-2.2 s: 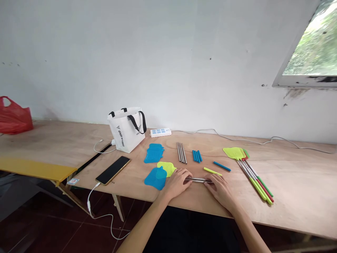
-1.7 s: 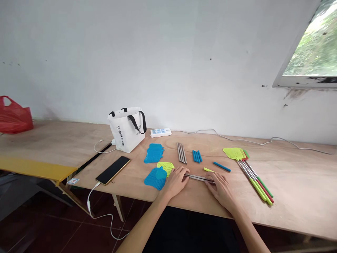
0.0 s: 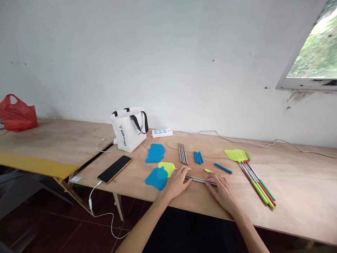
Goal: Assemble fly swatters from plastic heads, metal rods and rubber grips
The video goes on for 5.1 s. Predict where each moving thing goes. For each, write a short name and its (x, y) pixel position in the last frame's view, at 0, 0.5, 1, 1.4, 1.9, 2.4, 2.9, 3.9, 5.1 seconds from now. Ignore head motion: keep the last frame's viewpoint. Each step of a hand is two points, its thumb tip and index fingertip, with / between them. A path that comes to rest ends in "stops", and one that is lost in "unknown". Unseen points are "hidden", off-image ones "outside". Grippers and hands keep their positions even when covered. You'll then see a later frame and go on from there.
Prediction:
telescopic metal rod: (197, 178) (196, 179) (196, 177) (196, 180) (202, 181) (200, 181) (198, 181) (191, 182) (188, 181)
telescopic metal rod: (198, 180) (197, 181) (197, 183) (197, 182) (204, 184) (199, 184) (197, 184) (191, 184) (188, 183)
yellow-green rubber grip: (212, 172) (212, 172) (212, 172) (212, 172) (212, 172) (213, 175) (214, 178) (216, 180) (204, 183)
blue rubber grip: (223, 168) (223, 168) (223, 168) (223, 168) (223, 168) (215, 173) stops
left hand: (190, 180)/(192, 173) (191, 180)/(192, 181) (192, 183)/(192, 181) (191, 179)/(193, 180) (192, 184)/(197, 182) (194, 185)/(195, 180) (192, 184)/(194, 181) stops
right hand: (208, 183)/(206, 179) (207, 184)/(204, 182) (205, 185)/(206, 184) (206, 184)/(204, 182) (218, 179)/(220, 168) (219, 179)/(217, 172) (217, 180)/(215, 178) (216, 180)/(216, 181) (207, 184)/(205, 184)

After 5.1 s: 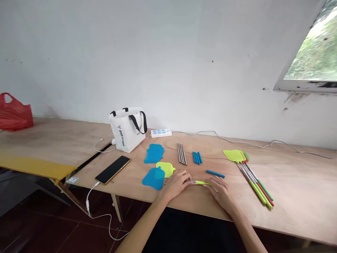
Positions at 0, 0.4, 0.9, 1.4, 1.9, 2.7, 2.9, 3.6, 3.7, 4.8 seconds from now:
telescopic metal rod: (187, 182) (183, 176) stops
yellow-green rubber grip: (203, 183) (197, 172) (198, 173) (198, 173) (198, 173) (198, 173) (198, 172) (198, 173) (199, 173) (201, 175)
blue rubber grip: (215, 174) (214, 175) (212, 179) (212, 177) (211, 178) (213, 179) (212, 179) (208, 179) (207, 180) (204, 180)
left hand: (194, 182)/(191, 183) (192, 180)/(191, 181) (191, 180)/(190, 180) (190, 178)/(189, 179) (190, 179)/(190, 180) (192, 181)/(192, 181) (192, 180)/(192, 181) (193, 181)/(192, 181) (193, 182)/(192, 181) (186, 180)/(191, 179)
right hand: (206, 184)/(205, 185) (215, 178)/(213, 173) (216, 179)/(214, 180) (216, 179)/(213, 178) (216, 180)/(211, 178) (215, 180)/(214, 178) (216, 180)/(214, 179) (213, 180)/(215, 185) (213, 180)/(214, 186) (212, 181)/(208, 177)

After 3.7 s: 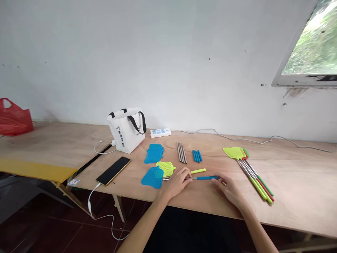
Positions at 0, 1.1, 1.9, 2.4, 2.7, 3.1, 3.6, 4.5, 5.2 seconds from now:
telescopic metal rod: (183, 174) (185, 174) (189, 171) stops
telescopic metal rod: (183, 179) (183, 178) (188, 173) (189, 172) (189, 172) (189, 173) (190, 175) (190, 179) (189, 178)
yellow-green rubber grip: (199, 171) (201, 173) (207, 173) stops
left hand: (193, 180)/(192, 179) (187, 179)/(191, 178) (186, 177)/(190, 177) (186, 177)/(190, 172) (185, 175)/(188, 171) (185, 175)/(188, 172) (186, 175)/(187, 173) (191, 180)/(190, 178) (189, 179)/(189, 176)
right hand: (213, 178)/(214, 183) (212, 179)/(208, 175) (212, 178)/(210, 175) (214, 177)/(212, 176) (211, 178)/(209, 174) (209, 179)/(208, 174) (212, 178)/(210, 177) (208, 180)/(205, 173) (209, 180)/(204, 175)

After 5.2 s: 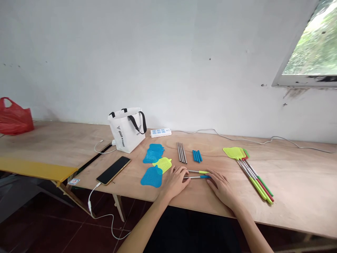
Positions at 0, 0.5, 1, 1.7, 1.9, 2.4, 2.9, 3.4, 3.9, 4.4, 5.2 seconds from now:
blue swatter head: (152, 177) (152, 177) (152, 177) (152, 177) (155, 181) (156, 185) (172, 172) (172, 173) (173, 173) (171, 174) (171, 177)
telescopic metal rod: (189, 178) (189, 177) (189, 176) (188, 177) (188, 176) (186, 184) (196, 177) (196, 174) (197, 175) (197, 176) (198, 181)
blue rubber grip: (209, 177) (209, 180) (209, 179) (211, 178) (211, 178) (217, 190) (221, 187) (223, 187) (225, 187) (226, 187) (227, 183)
left hand: (189, 179)/(189, 176) (187, 177)/(189, 178) (187, 177)/(190, 177) (167, 173)/(165, 165) (165, 179)/(166, 168) (159, 187)/(160, 167) (177, 172)/(172, 173) (179, 173)/(174, 173) (179, 173)/(174, 173) (178, 174)/(173, 172) (177, 177)/(173, 179)
right hand: (209, 180)/(205, 175) (209, 181)/(206, 179) (210, 180)/(207, 178) (214, 180)/(207, 176) (209, 180)/(206, 177) (192, 188)/(189, 185) (200, 181)/(195, 178) (204, 180)/(197, 173) (204, 180)/(197, 173) (206, 181)/(197, 173) (204, 183)/(193, 175)

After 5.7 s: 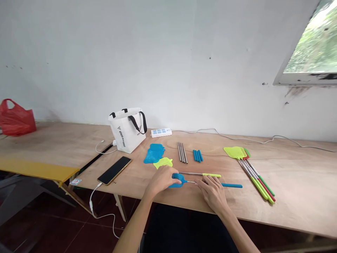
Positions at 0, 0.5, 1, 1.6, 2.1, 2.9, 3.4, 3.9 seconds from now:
yellow-green swatter head: (164, 164) (164, 164) (163, 164) (166, 159) (174, 158) (174, 160) (184, 166) (186, 172)
telescopic metal rod: (190, 174) (188, 173) (191, 182) (192, 183) (198, 171) (199, 170) (207, 176) (211, 179)
yellow-green rubber grip: (212, 175) (212, 175) (214, 181) (217, 179) (227, 181) (228, 181) (234, 186) (236, 187)
left hand: (184, 181)/(174, 184) (169, 173)/(166, 165) (165, 170)/(162, 166) (166, 159)/(164, 152) (171, 153)/(171, 156) (174, 156)/(174, 156) (184, 162)/(186, 163) (189, 172)/(186, 176)
right hand: (199, 183)/(193, 180) (201, 179)/(198, 173) (204, 179)/(203, 181) (201, 181)/(201, 183) (211, 179)/(203, 169) (212, 179)/(203, 169) (207, 178)/(204, 174) (210, 182)/(199, 175)

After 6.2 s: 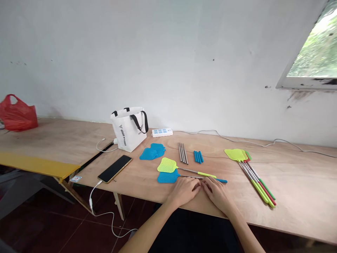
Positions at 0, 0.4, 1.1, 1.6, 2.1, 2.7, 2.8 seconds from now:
yellow-green swatter head: (167, 165) (167, 165) (164, 175) (166, 161) (176, 166) (154, 152) (138, 148)
telescopic metal rod: (187, 170) (187, 170) (188, 175) (189, 168) (199, 178) (188, 169) (183, 165)
yellow-green rubber grip: (207, 175) (207, 175) (207, 177) (209, 175) (216, 188) (216, 181) (221, 180)
left hand: (200, 187)/(199, 188) (199, 186)/(199, 188) (200, 187)/(201, 188) (193, 170)/(196, 179) (199, 173)/(204, 181) (171, 155)/(177, 164) (157, 149)/(163, 157)
right hand: (204, 183)/(203, 186) (204, 183)/(202, 186) (209, 180)/(207, 177) (212, 179)/(208, 177) (206, 183)/(200, 179) (209, 181)/(209, 185) (213, 180)/(212, 184)

